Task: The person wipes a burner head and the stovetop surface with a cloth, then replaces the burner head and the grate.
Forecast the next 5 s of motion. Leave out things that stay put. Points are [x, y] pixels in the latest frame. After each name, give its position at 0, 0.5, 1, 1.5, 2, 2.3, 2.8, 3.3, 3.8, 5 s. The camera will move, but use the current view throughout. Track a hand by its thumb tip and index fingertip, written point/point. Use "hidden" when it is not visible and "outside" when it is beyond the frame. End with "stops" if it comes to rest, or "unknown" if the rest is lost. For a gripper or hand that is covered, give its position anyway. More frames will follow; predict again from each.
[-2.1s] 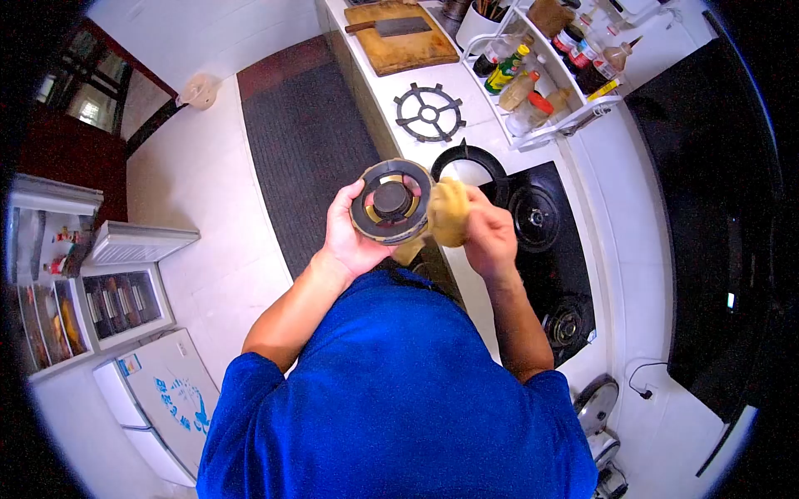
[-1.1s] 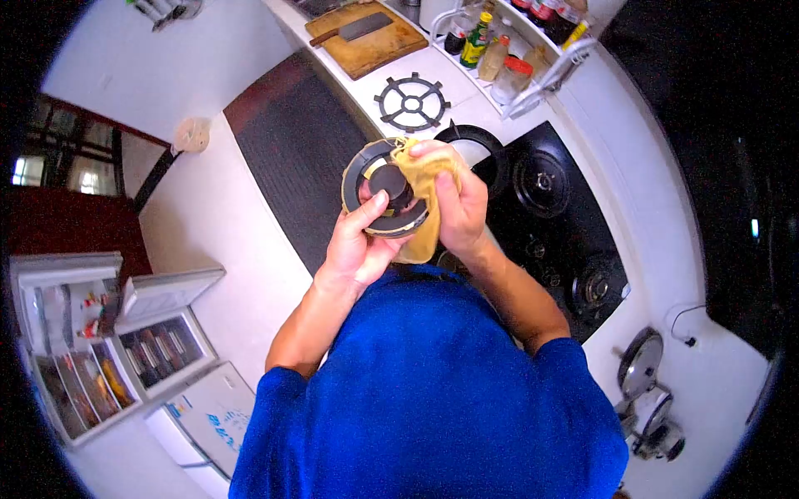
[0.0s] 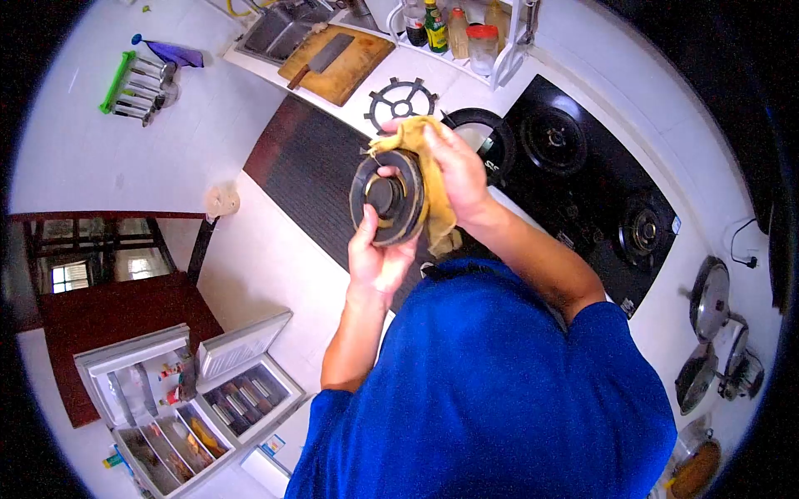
round black and brass burner head: [386, 197] [388, 212] [396, 272] [385, 234] [381, 218] [377, 213] [366, 213] [359, 211] [354, 215] [369, 211]
yellow cloth: [427, 175] [400, 192] [374, 241] [395, 213] [396, 228] [409, 214] [402, 206] [446, 163] [504, 170] [419, 206]
left hand: [355, 204]/[384, 183] [365, 207]/[393, 197] [376, 222]/[393, 209] [358, 212]/[385, 202] [360, 204]/[372, 192] [350, 212]/[376, 191] [332, 207]/[352, 193] [323, 205]/[357, 198] [322, 209]/[354, 203] [342, 197]/[370, 195]
right hand: [425, 126]/[391, 132] [407, 215]/[382, 200] [376, 261]/[375, 251] [403, 219]/[370, 212] [381, 212]/[374, 202] [418, 167]/[390, 163] [402, 222]/[387, 204] [479, 152]/[427, 114] [477, 169]/[459, 197] [432, 221]/[422, 221]

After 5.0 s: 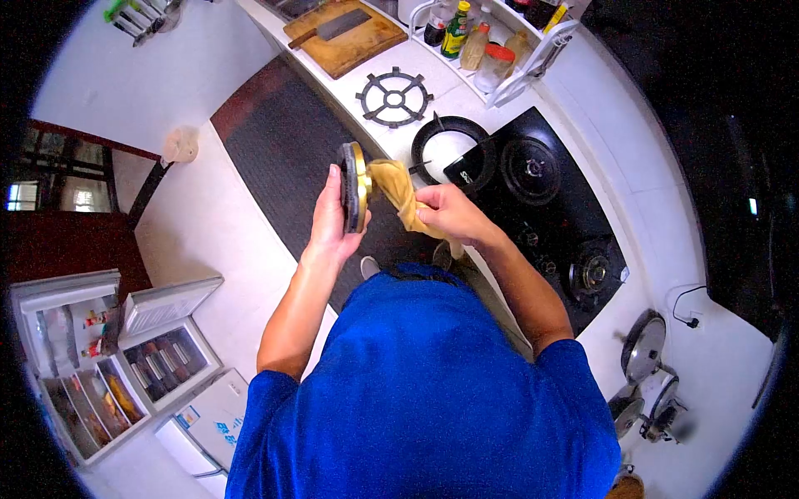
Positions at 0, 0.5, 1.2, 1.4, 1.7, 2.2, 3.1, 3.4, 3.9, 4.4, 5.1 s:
round black and brass burner head: [353, 187] [398, 205] [392, 195] [393, 191] [397, 184] [391, 187] [408, 176] [413, 186] [407, 214] [400, 219] [416, 236]
yellow cloth: [402, 196] [434, 218] [454, 213] [459, 223] [431, 219] [449, 204] [484, 220] [485, 201] [477, 227] [472, 232] [472, 233]
left hand: [330, 166]/[357, 172] [383, 189]/[402, 200] [374, 173]/[396, 192] [368, 170]/[398, 184] [371, 169]/[396, 168] [372, 165]/[371, 155] [385, 159]/[370, 139] [425, 178]/[381, 144] [431, 215]/[387, 166] [404, 216]/[369, 185] [431, 238]/[396, 201]
right hand: [412, 214]/[401, 212] [432, 200]/[435, 192] [493, 177]/[456, 186] [456, 191]/[431, 184] [406, 220]/[431, 174] [426, 192]/[444, 176] [478, 186]/[484, 195] [459, 175]/[465, 166] [446, 203]/[469, 201] [450, 205]/[434, 181] [444, 211]/[462, 209]

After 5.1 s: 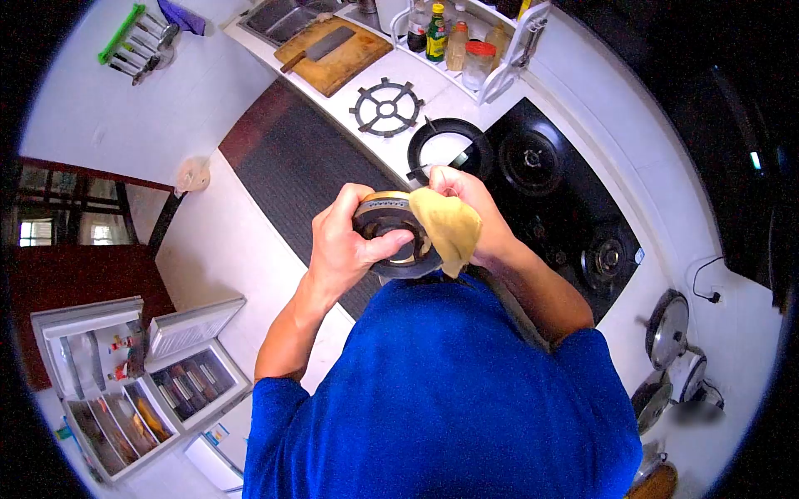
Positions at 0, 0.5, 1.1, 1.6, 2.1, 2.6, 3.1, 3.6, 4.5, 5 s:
round black and brass burner head: [396, 235] [400, 221] [390, 220] [398, 220] [412, 231] [405, 232] [402, 225] [404, 220] [400, 235] [395, 230]
yellow cloth: [448, 226] [462, 211] [444, 220] [457, 214] [460, 200] [443, 220] [463, 216] [447, 212] [435, 229] [422, 212]
left hand: [410, 236]/[374, 204] [395, 213]/[382, 185] [385, 208]/[381, 186] [403, 205]/[386, 190] [420, 217]/[401, 197] [415, 228]/[400, 197] [407, 221]/[390, 194] [418, 228]/[391, 191] [413, 244]/[396, 214] [413, 238]/[396, 215]
right hand: [417, 207]/[436, 204] [474, 179]/[438, 164] [418, 211]/[419, 182] [435, 193]/[435, 183] [449, 173]/[430, 171] [417, 210]/[432, 197] [451, 174]/[432, 180] [423, 200]/[427, 180] [418, 214]/[421, 198] [420, 229]/[424, 205]

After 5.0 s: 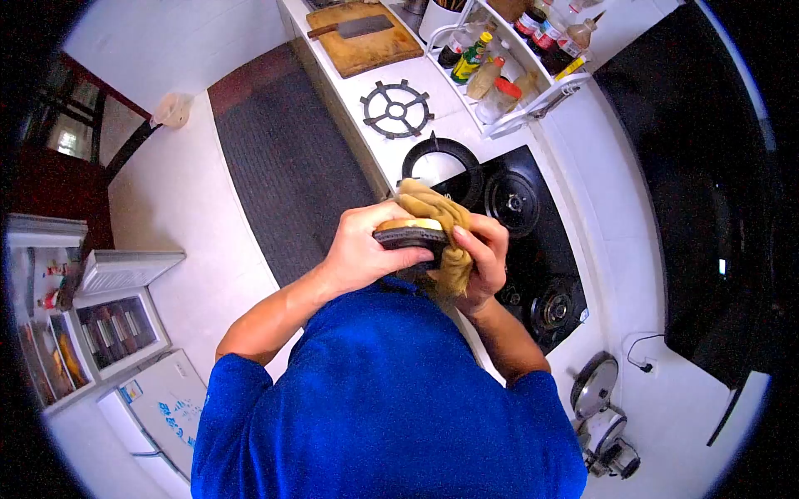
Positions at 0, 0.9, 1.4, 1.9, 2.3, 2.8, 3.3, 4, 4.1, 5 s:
round black and brass burner head: [412, 241] [410, 238] [427, 238] [429, 264] [419, 210] [403, 212] [396, 225] [416, 233] [429, 239] [402, 243]
yellow cloth: [448, 232] [461, 244] [477, 214] [471, 248] [456, 228] [460, 200] [417, 222] [418, 257] [430, 260] [432, 232]
left hand: [428, 254]/[418, 226] [424, 242]/[410, 224] [421, 250]/[424, 223] [408, 267]/[404, 257] [364, 224]/[411, 163] [362, 171]/[420, 174] [362, 169]/[420, 189] [424, 274]/[431, 186] [431, 289]/[450, 209] [408, 184]/[443, 217]
right hand: [437, 247]/[456, 228] [446, 248]/[468, 227] [489, 204]/[478, 179] [445, 219]/[416, 200] [455, 202]/[455, 176] [463, 185]/[475, 173] [415, 222]/[410, 198] [396, 222]/[399, 214] [407, 223]/[411, 213] [429, 258]/[433, 253]

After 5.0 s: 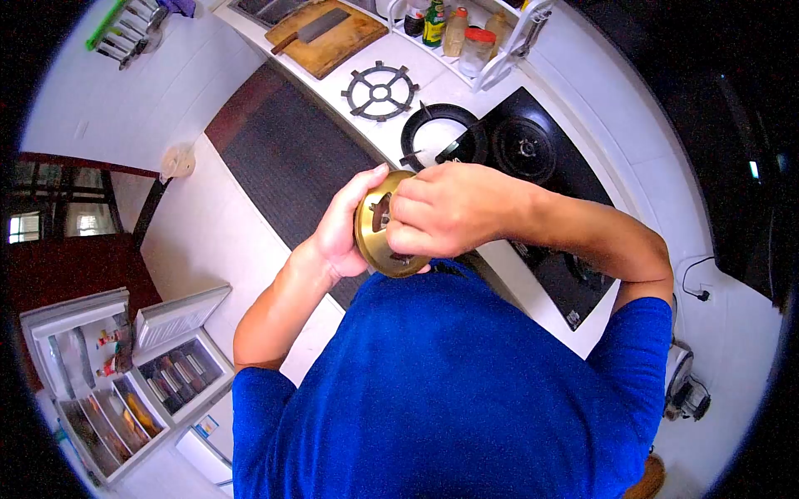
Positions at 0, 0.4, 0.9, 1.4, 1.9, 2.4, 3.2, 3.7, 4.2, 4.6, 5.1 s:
round black and brass burner head: [388, 225] [379, 193] [377, 202] [359, 197] [353, 211] [357, 192] [343, 204] [326, 202] [335, 211] [338, 208] [338, 240]
yellow cloth: [417, 204] [413, 190] [425, 239] [400, 209] [399, 211] [391, 216] [394, 201] [398, 180] [359, 207] [379, 223] [528, 183]
left hand: [376, 164]/[425, 185] [362, 169]/[381, 137] [387, 243]/[349, 146] [305, 175]/[358, 140] [405, 251]/[362, 215] [313, 155]/[364, 137] [376, 241]/[346, 182] [265, 178]/[331, 144] [285, 184]/[347, 155] [357, 232]/[325, 168] [309, 225]/[333, 211]
right hand: [416, 233]/[415, 227] [400, 183]/[417, 170] [402, 213]/[401, 209] [402, 212]/[382, 189] [382, 200]/[378, 173] [391, 212]/[383, 187] [395, 153]/[382, 140] [400, 176]/[404, 134] [372, 226]/[337, 210] [370, 221]/[364, 193] [565, 169]/[551, 162]

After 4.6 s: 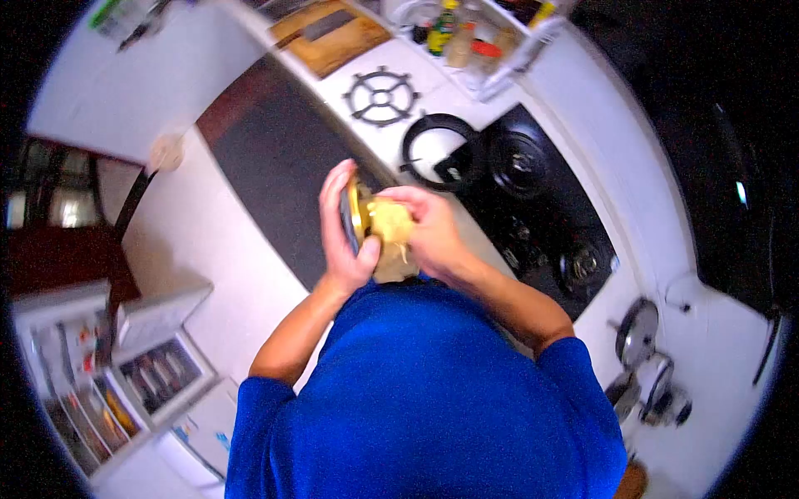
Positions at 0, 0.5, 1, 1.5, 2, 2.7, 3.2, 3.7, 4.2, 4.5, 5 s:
round black and brass burner head: [357, 212] [338, 244] [380, 211] [364, 196] [355, 191] [356, 194] [360, 199] [373, 196] [364, 202] [362, 196] [373, 187]
yellow cloth: [391, 230] [526, 197] [548, 183] [546, 179] [544, 181] [543, 183] [541, 182] [544, 182] [541, 181] [534, 185] [544, 186]
left hand: [377, 238]/[344, 171] [311, 227]/[335, 215] [349, 190]/[369, 182] [335, 174]/[359, 172] [328, 169]/[352, 166] [326, 173]/[351, 169] [328, 179]/[354, 172] [342, 173]/[369, 167] [332, 181]/[361, 174] [330, 175]/[358, 169] [343, 164]/[371, 159]
right hand: [383, 227]/[376, 198] [563, 186]/[549, 178] [527, 171]/[535, 161] [520, 159]/[529, 155] [518, 167]/[527, 161] [524, 158]/[532, 158] [522, 172]/[527, 163] [519, 167]/[523, 159] [527, 169]/[532, 159] [540, 174]/[543, 165] [525, 166]/[529, 164]

